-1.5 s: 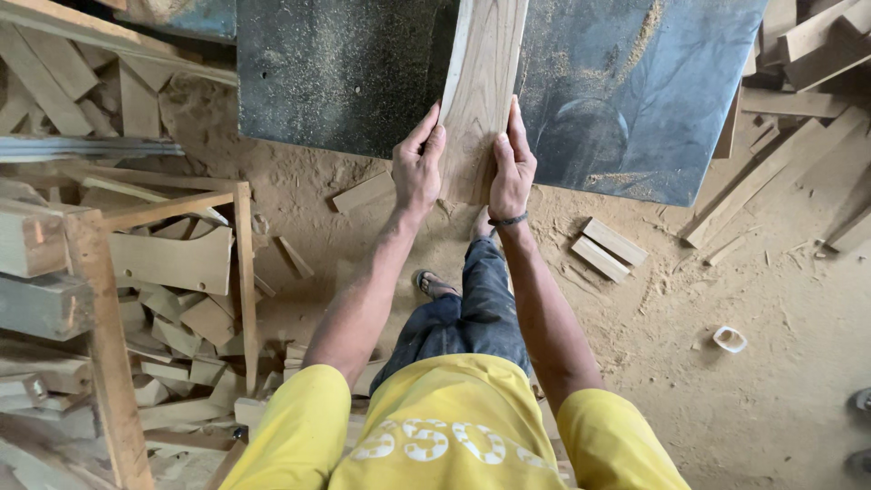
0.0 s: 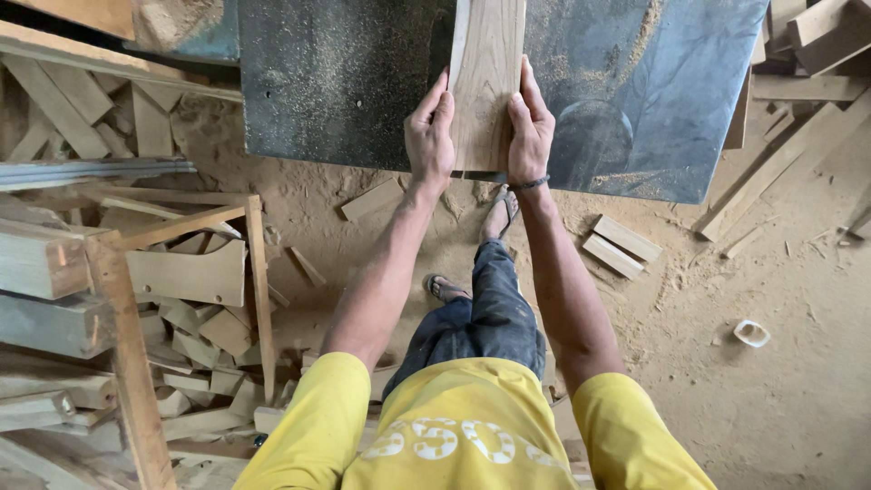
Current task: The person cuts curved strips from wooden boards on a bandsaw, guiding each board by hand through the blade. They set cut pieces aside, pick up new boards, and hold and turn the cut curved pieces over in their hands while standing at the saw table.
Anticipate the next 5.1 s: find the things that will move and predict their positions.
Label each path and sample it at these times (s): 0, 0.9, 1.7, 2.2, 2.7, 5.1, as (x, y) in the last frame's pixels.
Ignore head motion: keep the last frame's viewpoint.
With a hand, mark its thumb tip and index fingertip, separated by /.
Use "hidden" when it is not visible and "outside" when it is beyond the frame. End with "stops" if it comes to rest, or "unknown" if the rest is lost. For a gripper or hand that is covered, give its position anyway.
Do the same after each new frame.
curved wooden board: (486, 84) (487, 74) (491, 59) (493, 50) (492, 41) (501, 0)
left hand: (446, 88)/(447, 66) (442, 62)/(446, 34) (450, 26)/outside (453, 5)/outside outside outside
right hand: (514, 93)/(528, 55) (518, 57)/(532, 16) (523, 15)/outside outside outside unknown

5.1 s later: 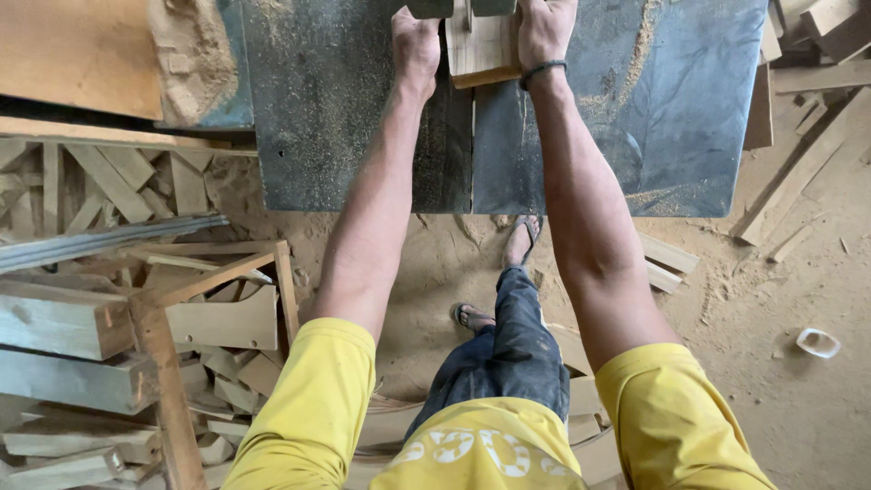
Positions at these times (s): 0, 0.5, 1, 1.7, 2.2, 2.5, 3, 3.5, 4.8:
curved wooden board: (489, 49) (491, 36) (494, 22) outside outside outside outside outside (499, 287)

